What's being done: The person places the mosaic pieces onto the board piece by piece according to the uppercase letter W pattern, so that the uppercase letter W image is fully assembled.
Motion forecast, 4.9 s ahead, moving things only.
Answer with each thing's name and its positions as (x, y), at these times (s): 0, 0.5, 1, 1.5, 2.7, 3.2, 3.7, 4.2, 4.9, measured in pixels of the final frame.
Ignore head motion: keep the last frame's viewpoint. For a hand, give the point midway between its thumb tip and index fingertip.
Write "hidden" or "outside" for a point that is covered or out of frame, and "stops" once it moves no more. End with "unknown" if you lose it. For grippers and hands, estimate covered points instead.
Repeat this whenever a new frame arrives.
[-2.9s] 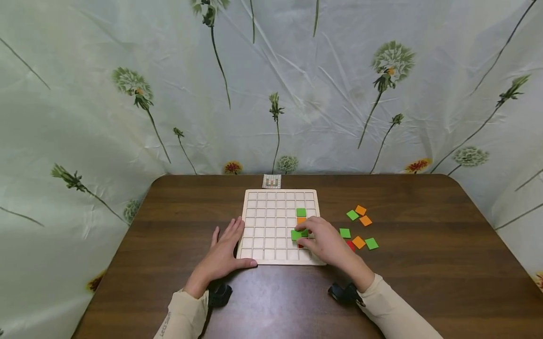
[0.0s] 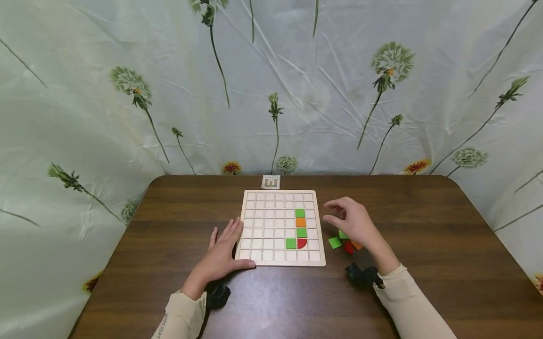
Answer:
orange square tile: (360, 210) (360, 210) (360, 210) (359, 211) (361, 210) (359, 214) (359, 212) (359, 212) (344, 207)
right hand: (324, 214) (345, 206) (354, 206) (358, 210) (362, 211) (359, 211) (359, 211) (360, 214) (345, 210)

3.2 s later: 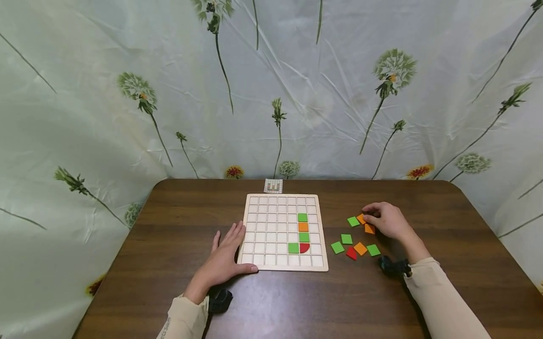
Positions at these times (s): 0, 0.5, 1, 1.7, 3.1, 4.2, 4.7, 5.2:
orange square tile: (362, 218) (362, 217) (362, 217) (347, 212) (297, 235) (282, 248) stops
right hand: (362, 216) (361, 216) (363, 218) (348, 215) (296, 238) (282, 250) stops

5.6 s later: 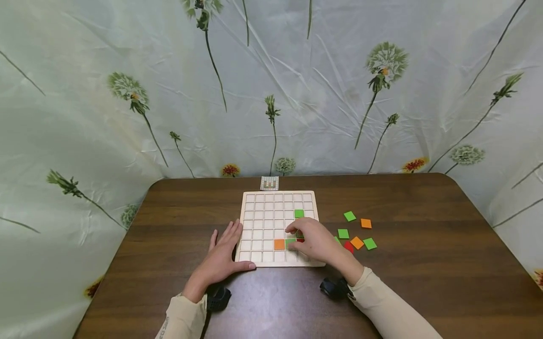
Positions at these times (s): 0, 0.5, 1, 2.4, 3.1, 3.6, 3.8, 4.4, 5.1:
green square tile: (350, 216) (350, 216) (350, 216) (350, 217) (344, 212) (331, 216) (324, 218) (304, 225) (289, 230)
right hand: (285, 242) (313, 233) (338, 222) (349, 217) (345, 214) (331, 218) (323, 220) (302, 228) (285, 233)

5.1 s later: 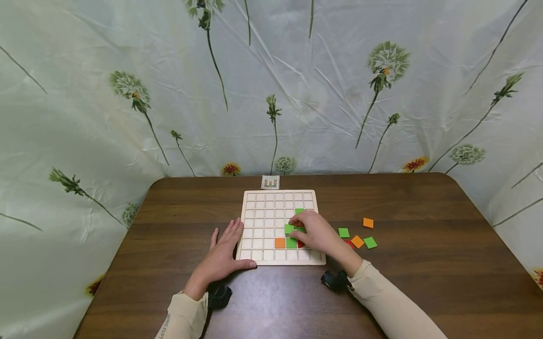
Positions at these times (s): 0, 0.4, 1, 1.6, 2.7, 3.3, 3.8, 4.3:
right hand: (286, 232) (280, 233) (276, 234) (279, 231) (338, 215) (361, 217) (367, 221) (368, 225)

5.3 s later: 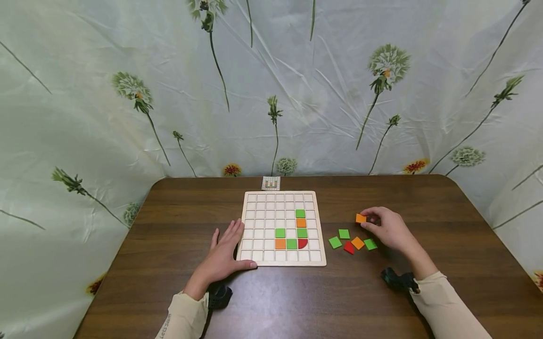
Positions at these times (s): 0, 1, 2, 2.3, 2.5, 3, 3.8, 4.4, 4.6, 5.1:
orange square tile: (361, 218) (332, 218) (299, 219) (291, 219) (289, 219) (285, 220) (280, 223) stops
right hand: (361, 221) (333, 221) (296, 221) (288, 221) (286, 222) (282, 223) (277, 225) (278, 224) (284, 221) (316, 219)

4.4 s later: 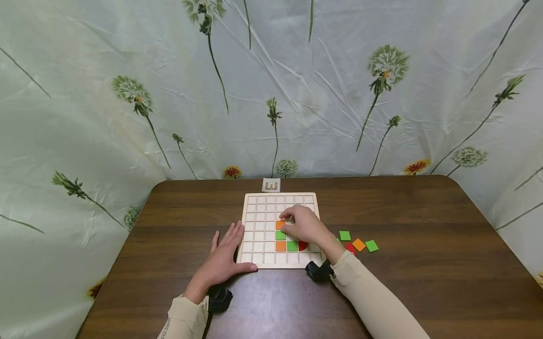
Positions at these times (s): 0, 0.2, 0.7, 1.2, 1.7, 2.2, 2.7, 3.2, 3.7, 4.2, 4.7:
green square tile: (344, 235) (344, 235) (344, 235) (344, 235) (344, 235) (344, 234) (344, 234) (345, 234) (345, 233) (339, 231) (326, 231)
right hand: (278, 225) (284, 223) (316, 220) (342, 227) (345, 232) (344, 236) (344, 235) (345, 235) (345, 236) (339, 233) (326, 233)

